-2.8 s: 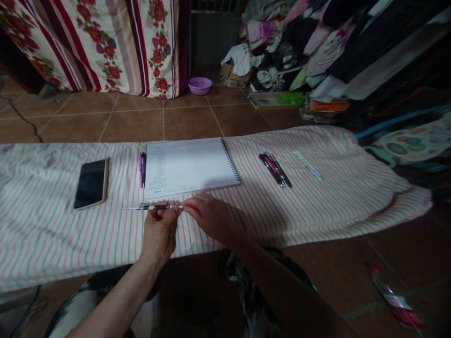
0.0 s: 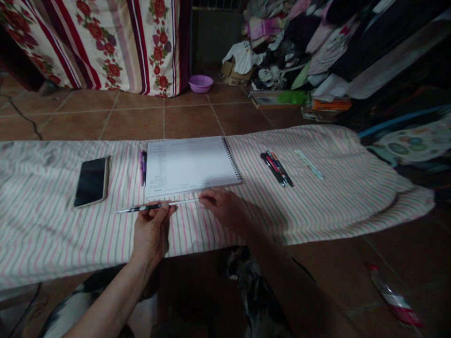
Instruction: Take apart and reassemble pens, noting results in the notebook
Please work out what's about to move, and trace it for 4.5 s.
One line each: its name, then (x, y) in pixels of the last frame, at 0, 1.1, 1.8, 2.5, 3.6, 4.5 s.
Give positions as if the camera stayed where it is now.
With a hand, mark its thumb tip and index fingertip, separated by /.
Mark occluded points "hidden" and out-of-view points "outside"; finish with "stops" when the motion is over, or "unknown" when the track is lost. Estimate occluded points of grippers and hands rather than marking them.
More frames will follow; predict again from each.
black and white pen barrel: (141, 208) (142, 207) (132, 208) (127, 210) (130, 207) hidden
left hand: (171, 204)/(161, 205) (172, 207)/(159, 206) (165, 206)/(154, 206) (160, 208)/(151, 209) (151, 207)/(148, 212) unknown
right hand: (202, 200)/(199, 201) (207, 197)/(205, 197) (205, 198)/(203, 198) (202, 198)/(199, 198) (200, 199)/(200, 200) (173, 206)/(172, 205)

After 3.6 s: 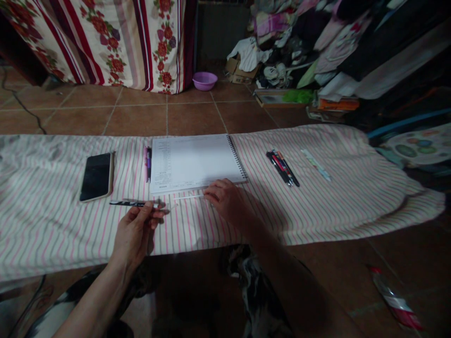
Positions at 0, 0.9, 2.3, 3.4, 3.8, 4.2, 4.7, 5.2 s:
thin pen ink refill: (191, 197) hidden (195, 196) (214, 207) (207, 196) (184, 205) (168, 201) (164, 204)
right hand: (205, 196)/(205, 197) (179, 202)/(177, 202) (212, 194)/(209, 192) (219, 205)/(219, 208) (218, 196)/(216, 196) (194, 207)/(193, 210) (175, 203)/(171, 205) (170, 205)/(169, 208)

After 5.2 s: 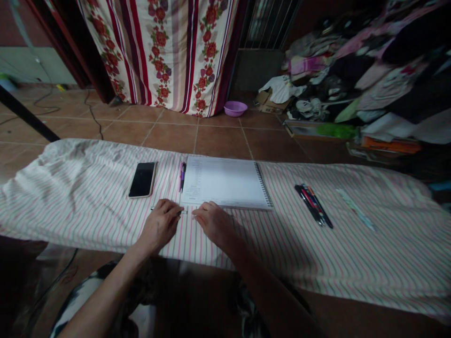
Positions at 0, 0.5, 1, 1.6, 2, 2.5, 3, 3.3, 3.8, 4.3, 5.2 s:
thin pen ink refill: (191, 215) (190, 215) (193, 212) (195, 211) (194, 210) (196, 210) (207, 212) stops
left hand: (178, 216)/(185, 209) (180, 213)/(186, 211) (182, 212)/(186, 210) (183, 214)/(188, 211) (183, 214)/(188, 211) (191, 214)/(191, 211) (189, 212)/(190, 211) stops
right hand: (197, 217)/(195, 220) (194, 215)/(195, 219) (197, 213)/(195, 214) (196, 211)/(199, 211) (196, 212)/(197, 211) (198, 211)/(196, 210) (192, 212)/(191, 209) (190, 211)/(188, 208) (193, 209)/(191, 209) stops

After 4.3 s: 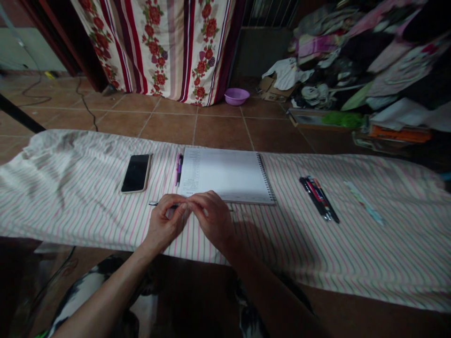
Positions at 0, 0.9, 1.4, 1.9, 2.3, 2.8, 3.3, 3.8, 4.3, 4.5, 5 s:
thin pen ink refill: (205, 207) (205, 206) (205, 206) (206, 207) (205, 206) (206, 207) (205, 207) (194, 202) stops
right hand: (191, 203)/(187, 203) (193, 204)/(187, 203) (191, 203)/(189, 200) (190, 205)/(187, 202) (191, 202)/(187, 200) (192, 201)/(186, 199) (191, 201)/(187, 200) (195, 200)/(192, 199) (197, 195)/(195, 196) stops

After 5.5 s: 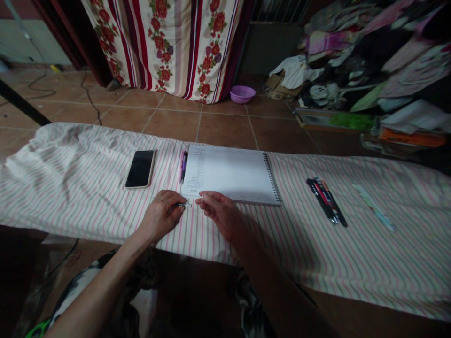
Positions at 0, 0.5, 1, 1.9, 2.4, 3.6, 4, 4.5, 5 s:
right hand: (203, 195)/(201, 195) (200, 204)/(195, 201) (200, 205)/(195, 205) (197, 203)/(196, 203) (200, 202)/(198, 202) (202, 200)/(201, 198) (202, 201)/(200, 200) stops

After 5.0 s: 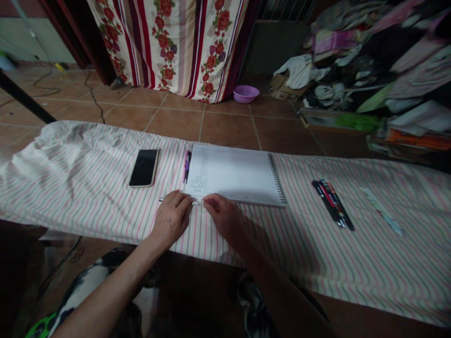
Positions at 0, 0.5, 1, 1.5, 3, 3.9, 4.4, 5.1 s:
right hand: (205, 203)/(202, 203) (205, 203)/(202, 204) (202, 206)/(199, 204) (203, 204)/(199, 202) (209, 205)/(204, 206) (212, 199)/(211, 197) (213, 198)/(210, 197) (208, 202)/(208, 199)

